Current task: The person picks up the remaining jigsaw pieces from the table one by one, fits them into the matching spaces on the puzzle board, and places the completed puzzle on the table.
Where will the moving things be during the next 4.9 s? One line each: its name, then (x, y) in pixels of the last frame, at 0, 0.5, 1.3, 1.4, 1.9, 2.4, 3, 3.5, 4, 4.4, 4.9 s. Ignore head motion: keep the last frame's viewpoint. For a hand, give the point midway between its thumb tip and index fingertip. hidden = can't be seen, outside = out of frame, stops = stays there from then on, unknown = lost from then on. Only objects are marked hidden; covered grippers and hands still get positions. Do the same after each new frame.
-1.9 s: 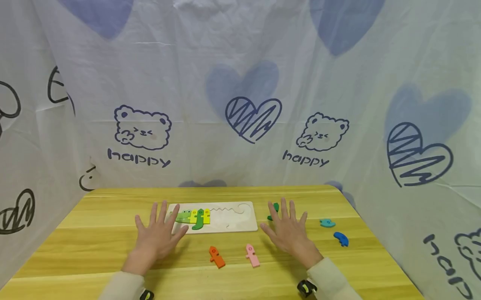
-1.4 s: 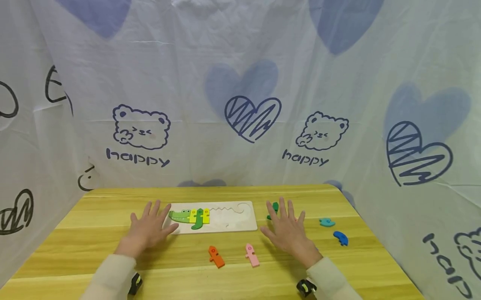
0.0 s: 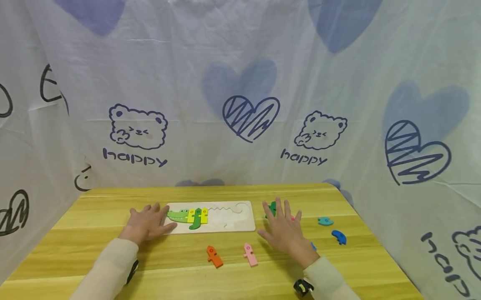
orange puzzle piece: (215, 257) (215, 257) (215, 257) (215, 257) (215, 257) (215, 259) (214, 258) (214, 257) (214, 251) (216, 238) (216, 223)

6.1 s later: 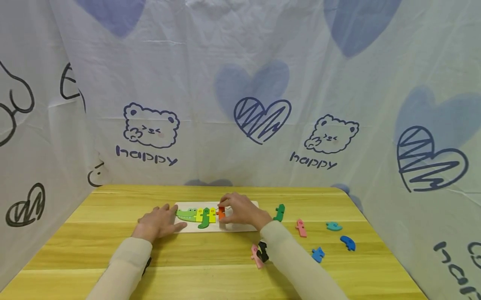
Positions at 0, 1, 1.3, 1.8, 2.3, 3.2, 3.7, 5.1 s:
right hand: (218, 211) (217, 212) (217, 213) (216, 212) (215, 213) (216, 214) (216, 214) (232, 226)

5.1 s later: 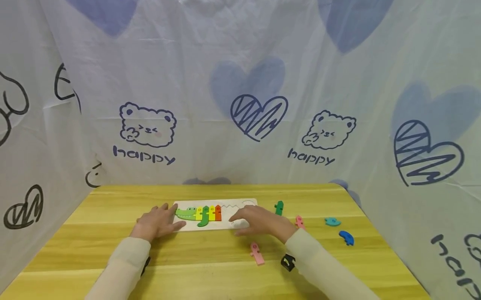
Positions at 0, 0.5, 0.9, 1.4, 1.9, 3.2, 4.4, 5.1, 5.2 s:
light pink puzzle piece: (257, 254) (257, 254) (257, 254) (257, 255) (257, 255) (250, 246) (237, 233) (232, 228) (231, 227)
right hand: (231, 224) (245, 234) (251, 245) (253, 251) (251, 250) (246, 241) (233, 228) (229, 223) (229, 223)

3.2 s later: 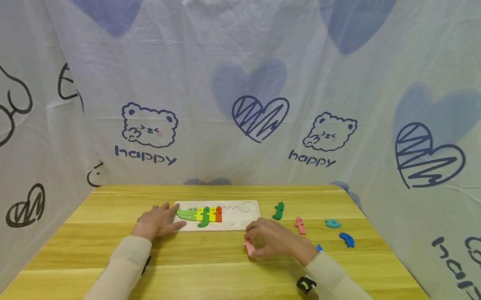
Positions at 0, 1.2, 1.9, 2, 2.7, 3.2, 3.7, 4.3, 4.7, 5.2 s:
light pink puzzle piece: (250, 247) (237, 234) (233, 228) (232, 227) (228, 221) (225, 216) stops
right hand: (246, 241) (233, 229) (230, 224) (229, 224) (226, 217) (223, 213) stops

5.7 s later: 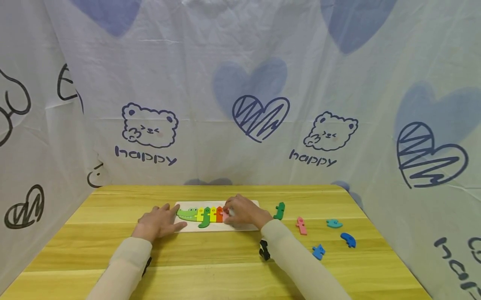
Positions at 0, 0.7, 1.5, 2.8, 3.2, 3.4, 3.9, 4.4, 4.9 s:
right hand: (223, 214) (222, 214) (232, 208) (276, 206) (284, 213) (290, 218) (293, 223) (292, 223) (288, 217)

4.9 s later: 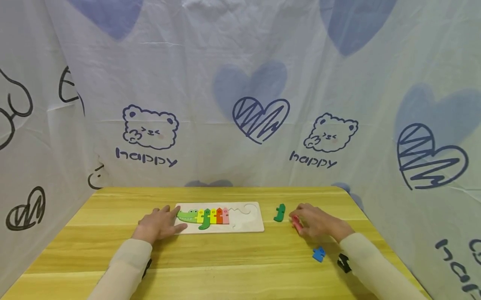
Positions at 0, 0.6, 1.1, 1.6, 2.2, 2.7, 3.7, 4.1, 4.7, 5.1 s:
dark pink puzzle piece: (297, 225) (286, 220) (275, 216) (264, 214) (253, 215) (245, 215) (235, 214) (231, 214) stops
right hand: (289, 219) (278, 216) (268, 212) (259, 210) (247, 211) (241, 212) (232, 214) stops

